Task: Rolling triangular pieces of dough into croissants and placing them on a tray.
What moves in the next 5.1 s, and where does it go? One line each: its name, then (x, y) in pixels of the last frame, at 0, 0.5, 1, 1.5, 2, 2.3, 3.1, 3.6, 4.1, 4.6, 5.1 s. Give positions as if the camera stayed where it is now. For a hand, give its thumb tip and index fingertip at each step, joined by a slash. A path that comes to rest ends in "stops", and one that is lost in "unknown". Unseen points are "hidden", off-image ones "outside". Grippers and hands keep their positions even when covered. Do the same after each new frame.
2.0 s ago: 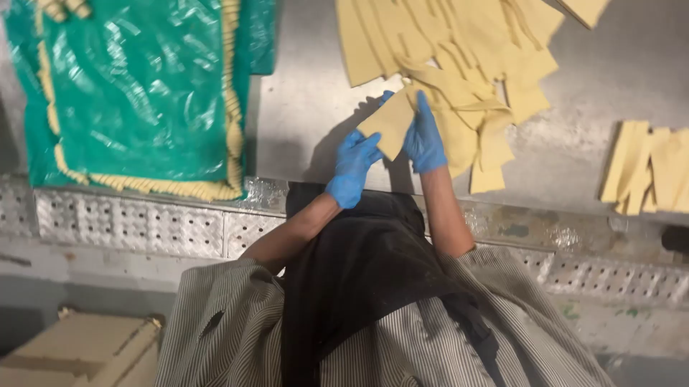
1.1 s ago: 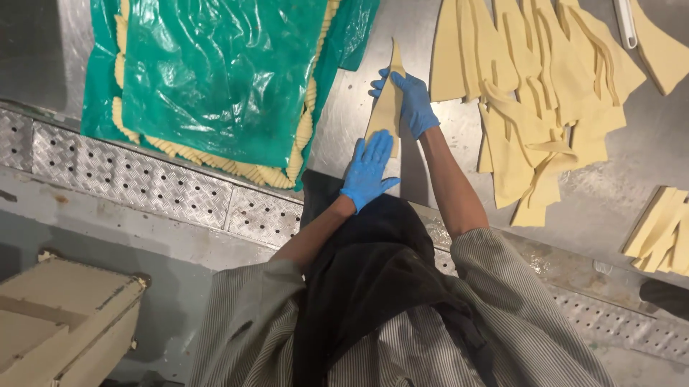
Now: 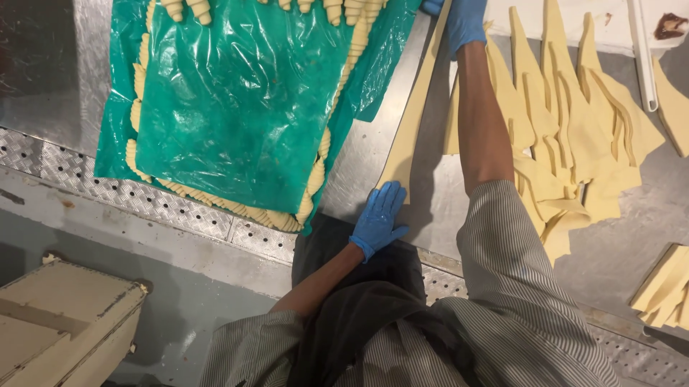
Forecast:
triangular dough piece / croissant: (410, 124) (422, 147) (422, 147) (410, 148) (406, 156) (405, 158) (408, 155) (409, 150) (415, 174) (423, 175) (422, 176)
left hand: (407, 230)/(402, 189) (406, 235)/(390, 188) (402, 254)/(392, 200) (404, 253)/(399, 203) (404, 253)/(401, 203) (404, 250)/(401, 200) (409, 244)/(405, 194) (411, 235)/(406, 185) (402, 214)/(413, 204) (411, 211)/(418, 204) (410, 212)/(419, 201)
right hand: outside (464, 119)/(473, 96) (412, 241)/(437, 218) (393, 230)/(406, 204) (392, 227)/(407, 202) (394, 223)/(407, 199) (398, 221)/(411, 195) (402, 211)/(412, 185) (414, 222)/(418, 208) (419, 225)/(426, 208) (420, 220)/(423, 207)

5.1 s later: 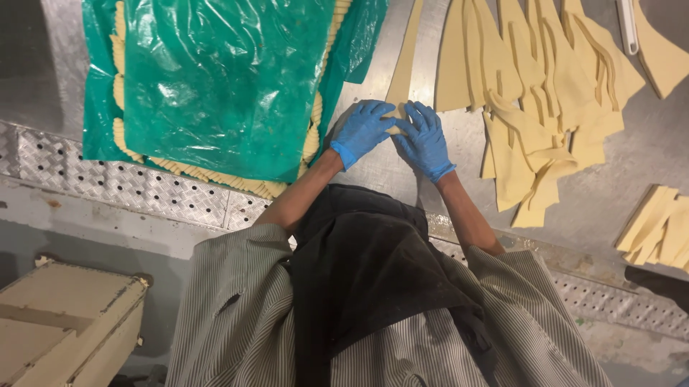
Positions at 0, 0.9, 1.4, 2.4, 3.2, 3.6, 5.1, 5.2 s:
triangular dough piece / croissant: (396, 108) (400, 109) (401, 94) (445, 177) (472, 196) (466, 201) stops
left hand: (385, 134)/(393, 121) (390, 129)/(397, 114) (390, 126)/(412, 96) (432, 185)/(445, 161) (455, 206)/(468, 181) (460, 212)/(475, 184) (457, 215)/(473, 186) (456, 216)/(474, 187)
right hand: (395, 137)/(396, 122) (397, 135)/(402, 113) (397, 128)/(401, 107) (446, 196)/(464, 129) (474, 219)/(499, 155) (473, 220)/(503, 153) stops

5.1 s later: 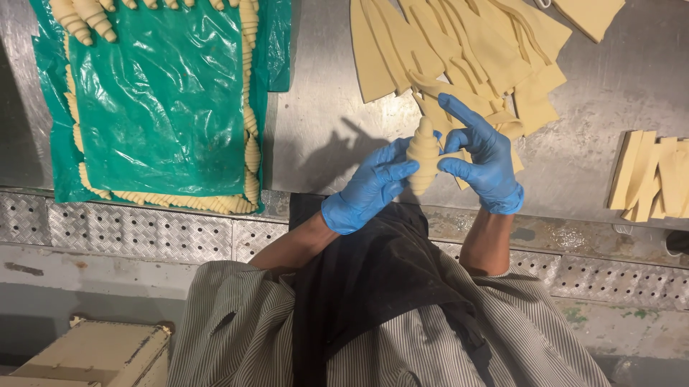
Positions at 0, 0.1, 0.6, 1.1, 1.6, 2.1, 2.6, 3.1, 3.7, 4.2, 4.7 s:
triangular dough piece / croissant: (423, 156) (422, 156) (426, 156) (424, 158) (426, 159) (421, 155) (423, 151) (414, 143) (185, 48) outside (128, 12)
left hand: (415, 168)/(427, 138) (415, 170)/(428, 139) (413, 168)/(425, 142) (415, 170)/(425, 138) (418, 171)/(427, 138) (419, 172)/(424, 134) (415, 166)/(423, 133) (402, 159)/(410, 124) (195, 53)/(173, 36) (149, 2)/outside (150, 1)/outside
right hand: (436, 168)/(448, 102) (434, 171)/(445, 103) (437, 167)/(452, 102) (440, 162)/(453, 100) (442, 160)/(455, 99) (435, 157)/(450, 99) (440, 149)/(457, 95) (418, 124)/(442, 72) (405, 89)/(426, 54) (417, 92)/(432, 62) (460, 111)/(450, 122)

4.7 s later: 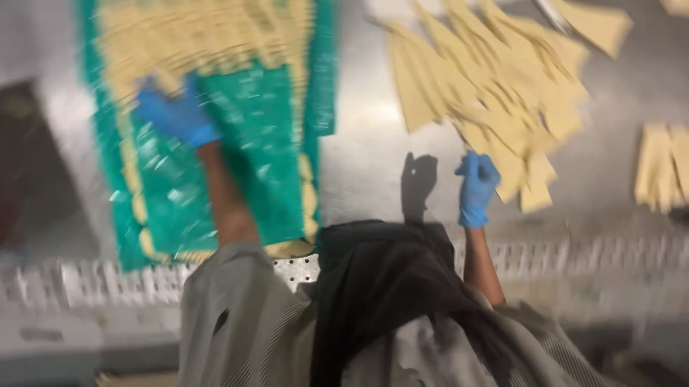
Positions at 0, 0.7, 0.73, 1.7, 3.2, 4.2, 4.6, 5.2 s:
triangular dough piece / croissant: (536, 163) (536, 163) (536, 163) (475, 199) (374, 167) (369, 121) (372, 126) (376, 145)
left hand: (190, 75)/(145, 78) (421, 206)/(425, 204) (425, 207)/(428, 204) (454, 223)/(457, 203) (407, 218)/(387, 184) (405, 207)/(386, 172) (406, 204)/(390, 171) (389, 221)/(359, 185)
right hand: (472, 154)/(464, 164) (536, 170)/(557, 150) (536, 171)/(553, 154) (515, 160)/(504, 148) (366, 129)/(358, 134) (350, 15)/(349, 27) (353, 12)/(363, 20) (394, 211)/(406, 181)

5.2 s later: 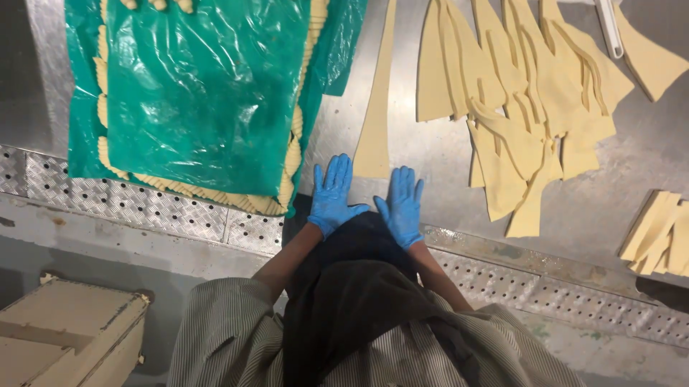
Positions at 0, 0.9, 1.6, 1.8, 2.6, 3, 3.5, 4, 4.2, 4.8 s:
triangular dough piece / croissant: (376, 118) (374, 135) (374, 137) (374, 136) (372, 131) (371, 130) (378, 137) (380, 136) (381, 134) (383, 130)
left hand: (369, 205)/(346, 159) (374, 237)/(363, 188) (378, 233)/(367, 181) (379, 225)/(369, 174) (381, 218)/(370, 167) (381, 208)/(370, 155) (372, 163)/(377, 156) (374, 165)/(378, 153) (377, 161)/(381, 146) (378, 155)/(382, 136)
right hand: (376, 196)/(398, 168) (363, 215)/(372, 185) (364, 208)/(374, 179) (365, 201)/(374, 172) (365, 194)/(373, 166) (373, 181)/(376, 164) (381, 176)/(380, 161) (382, 173)/(380, 159) (382, 170)/(382, 156) (383, 158)/(384, 143)

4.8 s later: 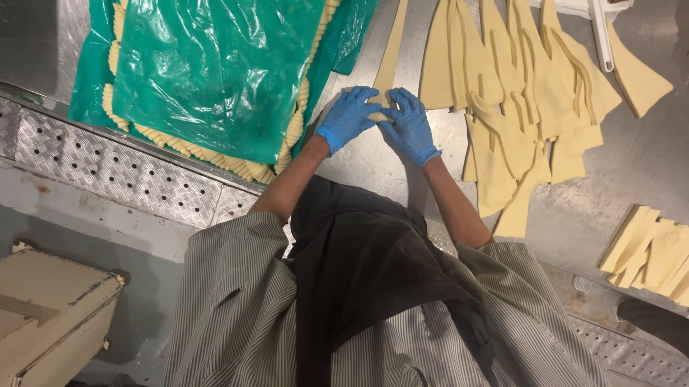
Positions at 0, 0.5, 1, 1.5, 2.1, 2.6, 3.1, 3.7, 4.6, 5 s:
triangular dough piece / croissant: (381, 101) (380, 98) (384, 102) (411, 130) (431, 162) (439, 168) (443, 171) (445, 172) (447, 177) (445, 181)
left hand: (375, 123)/(380, 104) (372, 115)/(379, 98) (370, 106)/(392, 79) (398, 124)/(411, 115) (424, 170)/(438, 151) (428, 171)/(441, 152) (431, 176)/(444, 152) (431, 176)/(444, 156) (432, 185)/(449, 163) (436, 189)/(449, 163)
right hand: (379, 124)/(381, 109) (377, 119)/(382, 99) (378, 116)/(391, 87) (411, 138)/(414, 92) (437, 177)/(449, 115) (444, 185)/(461, 121) (445, 191)/(464, 125) (448, 191)/(470, 127) stops

